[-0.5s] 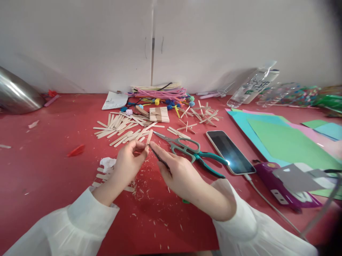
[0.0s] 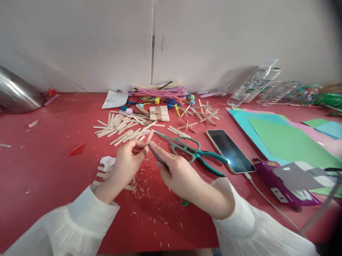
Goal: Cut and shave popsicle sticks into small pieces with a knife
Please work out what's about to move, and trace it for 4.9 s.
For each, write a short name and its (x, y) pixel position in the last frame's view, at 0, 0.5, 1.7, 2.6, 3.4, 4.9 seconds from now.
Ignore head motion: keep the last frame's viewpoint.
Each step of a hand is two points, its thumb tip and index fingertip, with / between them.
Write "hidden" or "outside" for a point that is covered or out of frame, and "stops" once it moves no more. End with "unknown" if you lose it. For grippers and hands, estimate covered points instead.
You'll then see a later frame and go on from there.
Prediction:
green utility knife: (166, 166) (168, 182) (168, 184) (167, 164) (168, 163) (190, 163)
wooden popsicle stick: (149, 141) (147, 141) (146, 141) (146, 139) (148, 140) (155, 179)
left hand: (149, 148)/(147, 149) (148, 147)/(145, 149) (147, 148)/(145, 149) (151, 145)/(145, 148) (151, 147)/(145, 150) (155, 180)/(149, 167)
right hand: (161, 163)/(151, 144) (156, 166)/(150, 142) (155, 166)/(150, 144) (161, 162)/(151, 141) (163, 161)/(152, 142) (163, 166)/(162, 168)

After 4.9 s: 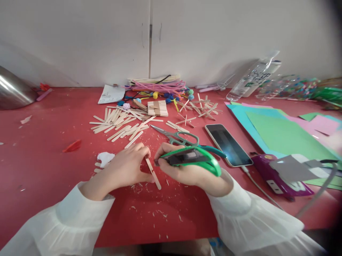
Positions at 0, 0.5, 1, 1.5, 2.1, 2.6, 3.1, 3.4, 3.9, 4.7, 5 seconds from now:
green utility knife: (188, 157) (185, 162) (186, 161) (182, 178) (188, 153) (195, 169) (193, 181) (176, 204) (186, 159) (192, 160) (192, 165)
left hand: (153, 175)/(147, 162) (154, 174)/(148, 167) (156, 172)/(153, 166) (153, 173)/(152, 172) (156, 179)/(153, 167) (158, 181)/(153, 165) (157, 177)/(152, 167) (151, 173)/(153, 169) (158, 177)/(154, 167) (162, 183)/(155, 165) (161, 182)/(155, 164)
right hand: (161, 161)/(160, 163) (158, 166)/(157, 168) (160, 165)/(159, 166) (158, 170)/(156, 170) (162, 157)/(163, 160) (162, 163)/(156, 164) (162, 168)/(156, 170) (159, 178)/(155, 183) (158, 163)/(155, 165) (160, 162)/(160, 162) (160, 161)/(159, 165)

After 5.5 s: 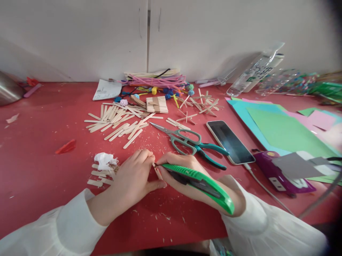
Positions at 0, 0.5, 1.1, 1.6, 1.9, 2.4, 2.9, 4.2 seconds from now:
green utility knife: (197, 183) (195, 187) (188, 147) (197, 158) (197, 163) (193, 158) (194, 153) (188, 155)
left hand: (161, 181)/(156, 165) (162, 180)/(155, 166) (162, 183)/(156, 163) (157, 183)/(157, 146) (157, 183)/(155, 141) stops
right hand: (163, 169)/(160, 172) (164, 173)/(165, 178) (164, 154)/(166, 154) (164, 160)/(162, 162) (164, 164)/(159, 164) (163, 163)/(162, 166) (163, 158)/(163, 160) (162, 163)/(156, 164)

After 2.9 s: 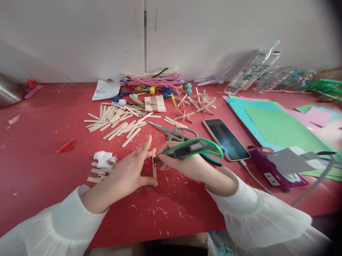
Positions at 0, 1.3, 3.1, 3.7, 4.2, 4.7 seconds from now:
green utility knife: (189, 149) (183, 152) (185, 155) (185, 147) (193, 165) hidden
right hand: (159, 155)/(160, 157) (158, 159)/(152, 161) (158, 157)/(155, 164) (160, 154)/(159, 160) (161, 161)/(154, 165) unknown

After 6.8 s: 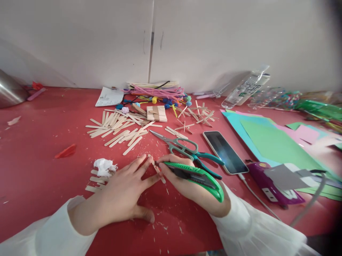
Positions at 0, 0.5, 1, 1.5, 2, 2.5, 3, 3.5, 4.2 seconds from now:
green utility knife: (193, 176) (190, 181) (196, 178) (188, 184) (195, 176) (194, 179) (190, 166) (186, 161) (192, 169)
right hand: (162, 163)/(159, 167) (162, 166)/(157, 170) (163, 165)/(160, 168) (161, 169)/(156, 175) (163, 164)/(160, 167) (162, 166)/(157, 169) (161, 164)/(155, 168) (161, 162)/(158, 169) (163, 164)/(159, 169)

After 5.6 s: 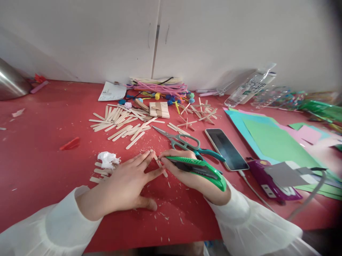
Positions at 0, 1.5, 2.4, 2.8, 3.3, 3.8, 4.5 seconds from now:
green utility knife: (194, 168) (194, 161) (185, 155) (186, 144) (203, 142) (170, 178) (181, 183)
wooden popsicle stick: (161, 166) hidden (160, 165) (160, 165) (157, 174) (157, 136) (171, 142)
right hand: (165, 159)/(160, 162) (165, 156)/(160, 159) (160, 155)/(158, 165) (164, 149)/(164, 151) (177, 136)/(174, 139) (162, 159)/(153, 157) (171, 144)/(170, 151)

